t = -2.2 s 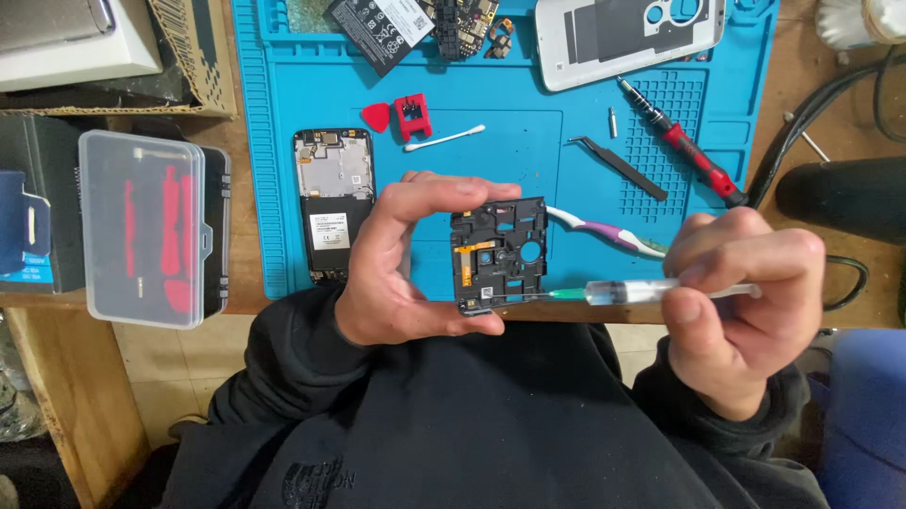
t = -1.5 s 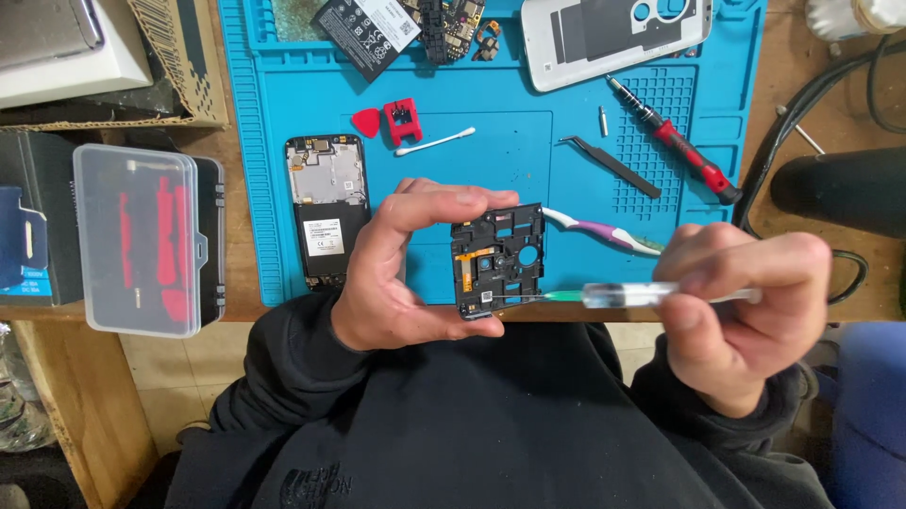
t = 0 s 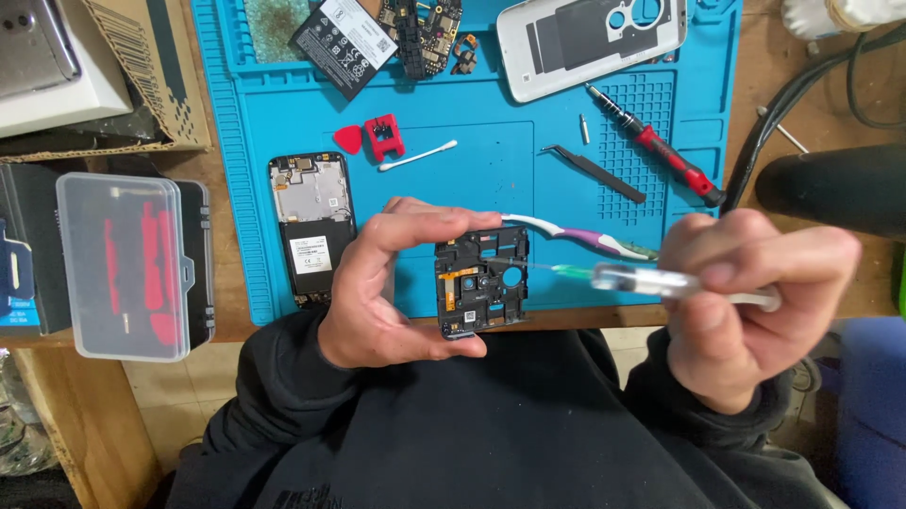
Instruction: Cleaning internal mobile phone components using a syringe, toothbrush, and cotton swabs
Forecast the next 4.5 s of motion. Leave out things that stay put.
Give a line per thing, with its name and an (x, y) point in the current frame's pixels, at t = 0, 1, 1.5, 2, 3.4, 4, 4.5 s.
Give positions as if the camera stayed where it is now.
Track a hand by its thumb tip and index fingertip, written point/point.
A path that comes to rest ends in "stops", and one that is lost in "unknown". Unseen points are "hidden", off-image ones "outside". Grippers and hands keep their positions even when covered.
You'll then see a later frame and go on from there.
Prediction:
black plastic phone midframe with orange flex cable: (481, 281) (482, 279) (489, 282) (485, 280) (495, 296) stops
clear syringe with green needle hub: (654, 283) (703, 273) (616, 269) (710, 262) (618, 318) (631, 295) (634, 313)
left hand: (486, 358)/(455, 229) (488, 355)/(455, 229) (495, 354)/(464, 235) (490, 354)/(457, 230) (489, 372)/(476, 240) (492, 374)/(475, 242) (489, 368)/(469, 241)
right hand: (706, 297)/(741, 279) (751, 273)/(792, 271) (653, 275)/(691, 264) (750, 263)/(795, 257) (662, 331)/(689, 308) (666, 304)/(690, 300) (667, 325)/(686, 326)

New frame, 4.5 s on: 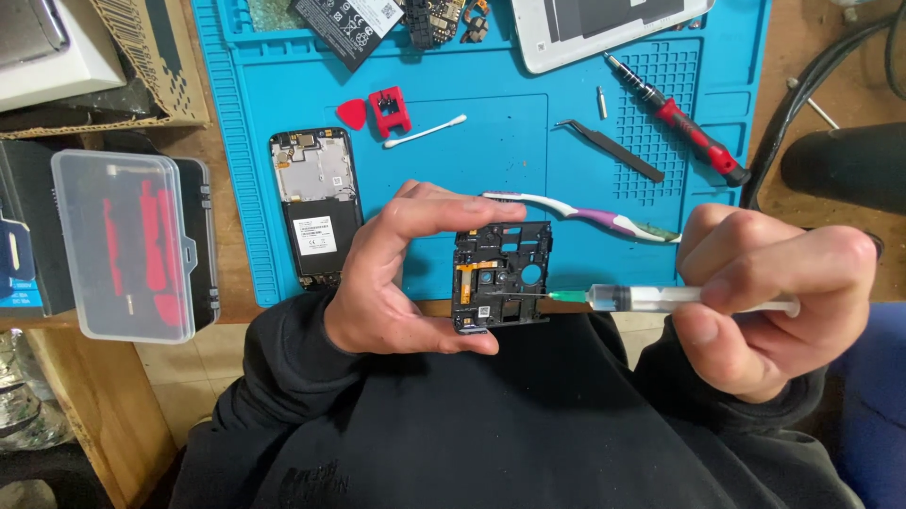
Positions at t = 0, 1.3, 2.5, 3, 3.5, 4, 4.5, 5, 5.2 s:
black plastic phone midframe with orange flex cable: (503, 276) (498, 279) (473, 245) (480, 253) (487, 269) (495, 285) (498, 272) (481, 277) (495, 277)
clear syringe with green needle hub: (654, 298) (693, 281) (628, 195) stops
purple and white toothbrush: (583, 215) (583, 215) (589, 209) (708, 240) (650, 230) (625, 282) (571, 310) (605, 296) (581, 313)
left hand: (498, 353)/(478, 221) (496, 359)/(469, 226) (482, 320)/(443, 186) (486, 329)/(454, 195) (478, 345)/(462, 218) (480, 360)/(475, 232) (500, 345)/(472, 228) (489, 352)/(451, 232) (510, 349)/(473, 235)
right hand: (688, 310)/(707, 312) (739, 287)/(779, 274) (609, 224)/(629, 205) (712, 258)/(725, 230) (669, 244)/(679, 216) (646, 283)/(650, 266) (582, 312)/(589, 283) (623, 299)/(629, 273) (595, 322)/(599, 285)

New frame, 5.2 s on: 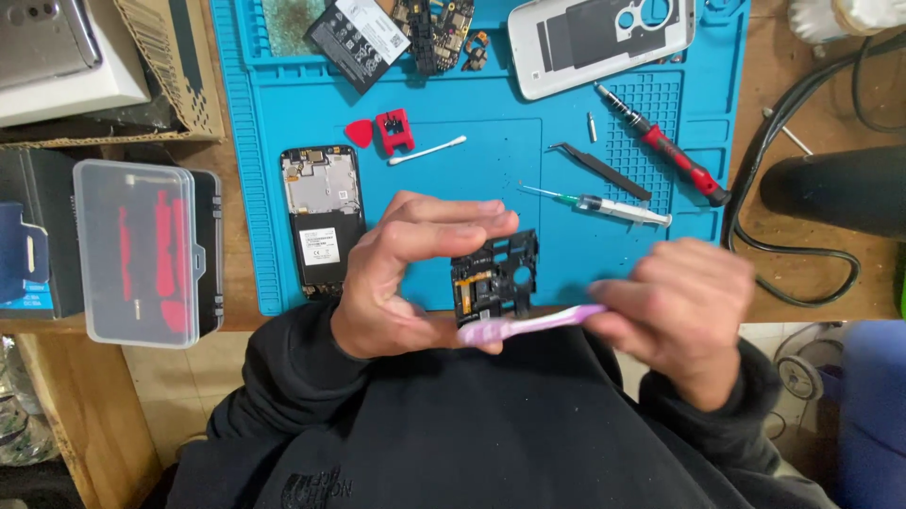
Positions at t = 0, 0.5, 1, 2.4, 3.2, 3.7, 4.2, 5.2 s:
black plastic phone midframe with orange flex cable: (494, 281) (509, 292) (505, 299) (497, 285) (498, 278) (489, 276) (498, 272) (486, 273)
purple and white toothbrush: (573, 315) (593, 321) (607, 287) (583, 265) (561, 267) (600, 258) (581, 275) (625, 244)
left hand: (507, 350)/(475, 241) (508, 371)/(494, 256) (499, 373)/(493, 252) (493, 356)/(479, 235) (498, 349)/(478, 227) (489, 350)/(466, 223) (506, 342)/(479, 229) (498, 343)/(462, 227)
right hand: (588, 327)/(591, 293) (603, 325)/(619, 291) (619, 293)/(642, 261) (592, 271)/(610, 250) (573, 276)/(587, 250) (604, 260)/(630, 240) (586, 281)/(601, 262) (637, 256)/(646, 237)

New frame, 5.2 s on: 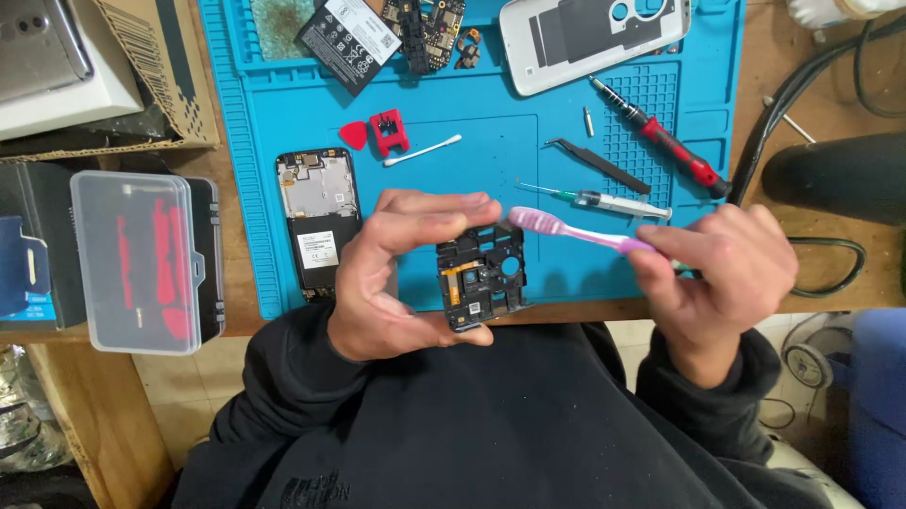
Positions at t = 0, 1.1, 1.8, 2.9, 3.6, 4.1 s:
purple and white toothbrush: (620, 243) (594, 258) (611, 282) (636, 300) (612, 287) (596, 297)
left hand: (495, 345)/(455, 230) (480, 350)/(449, 230) (481, 353)/(452, 231) (494, 343)/(458, 229) (502, 346)/(460, 246) (504, 350)/(471, 249)
right hand: (634, 253)/(643, 233) (605, 270)/(612, 238) (620, 284)/(626, 261) (654, 307)/(657, 282) (617, 287)/(631, 269) (610, 305)/(618, 278)

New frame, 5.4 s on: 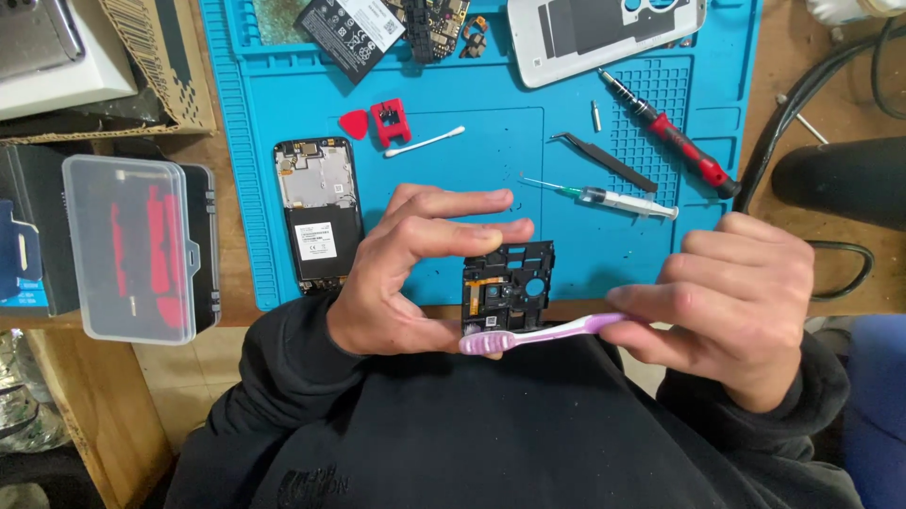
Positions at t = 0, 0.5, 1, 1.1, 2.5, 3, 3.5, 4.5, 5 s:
black plastic phone midframe with orange flex cable: (508, 290) (507, 291) (497, 287) (502, 287) (491, 274) (481, 276) (491, 271) (394, 237) (273, 301)
purple and white toothbrush: (589, 324) (599, 277) (634, 266) (585, 269) (609, 310) (639, 306) (596, 302) (578, 270) (556, 277)
left hand: (509, 342)/(490, 250) (505, 357)/(490, 252) (488, 359)/(478, 234) (495, 358)/(484, 239) (483, 346)/(469, 225) (473, 350)/(453, 222) (498, 341)/(465, 238) (415, 307)/(327, 183) (278, 385)/(202, 216)
right hand: (599, 330)/(613, 295) (606, 284)/(631, 262) (636, 275)/(672, 247) (604, 277)/(622, 255) (620, 314)/(631, 287) (647, 313)/(664, 289) (607, 306)/(617, 282) (599, 266)/(621, 250) (446, 200)/(459, 166)

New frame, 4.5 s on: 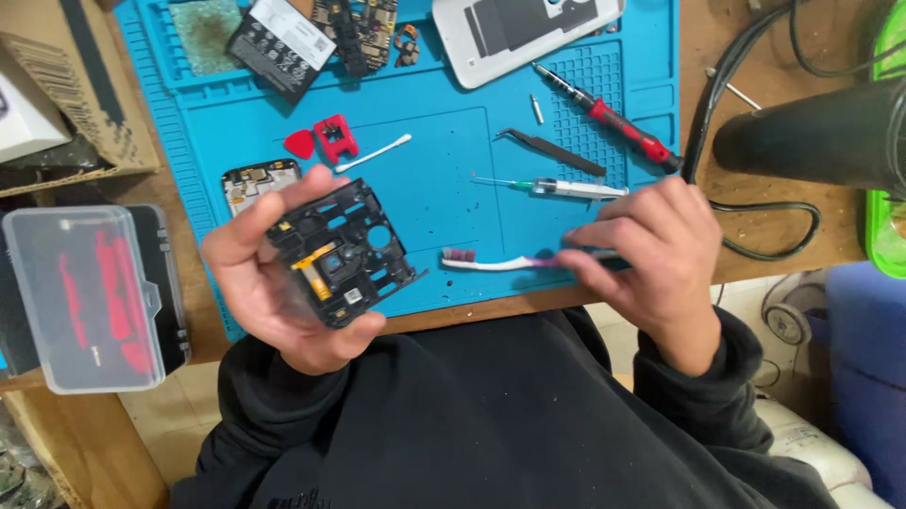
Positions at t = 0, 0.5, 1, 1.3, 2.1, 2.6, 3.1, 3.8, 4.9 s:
black plastic phone midframe with orange flex cable: (344, 253) (225, 333) (321, 316) (331, 312) (337, 311) (378, 290) (393, 278) (417, 292) (422, 289)
purple and white toothbrush: (538, 262) (517, 271) (517, 271) (517, 271) (517, 271) (517, 271) (517, 271) hidden hidden
white cotton swab: (374, 153) (374, 153) (374, 153) (387, 162) (486, 182) hidden hidden (471, 297) (474, 291)
left hand: (375, 319)/(266, 208) (239, 417)/(139, 256) (362, 386)/(247, 272) (368, 391)/(264, 265) (363, 390)/(278, 255) (399, 366)/(329, 232) (417, 349)/(350, 220) (427, 372)/(379, 239) (435, 367)/(388, 246)
right hand: (556, 255)/(576, 237) (401, 209)/(407, 174) (359, 133)/(388, 151) (352, 132)/(393, 143) (473, 199)/(436, 159) (541, 206)/(529, 214) (507, 223)/(514, 227) (492, 295)/(474, 301) (473, 291)/(483, 283)

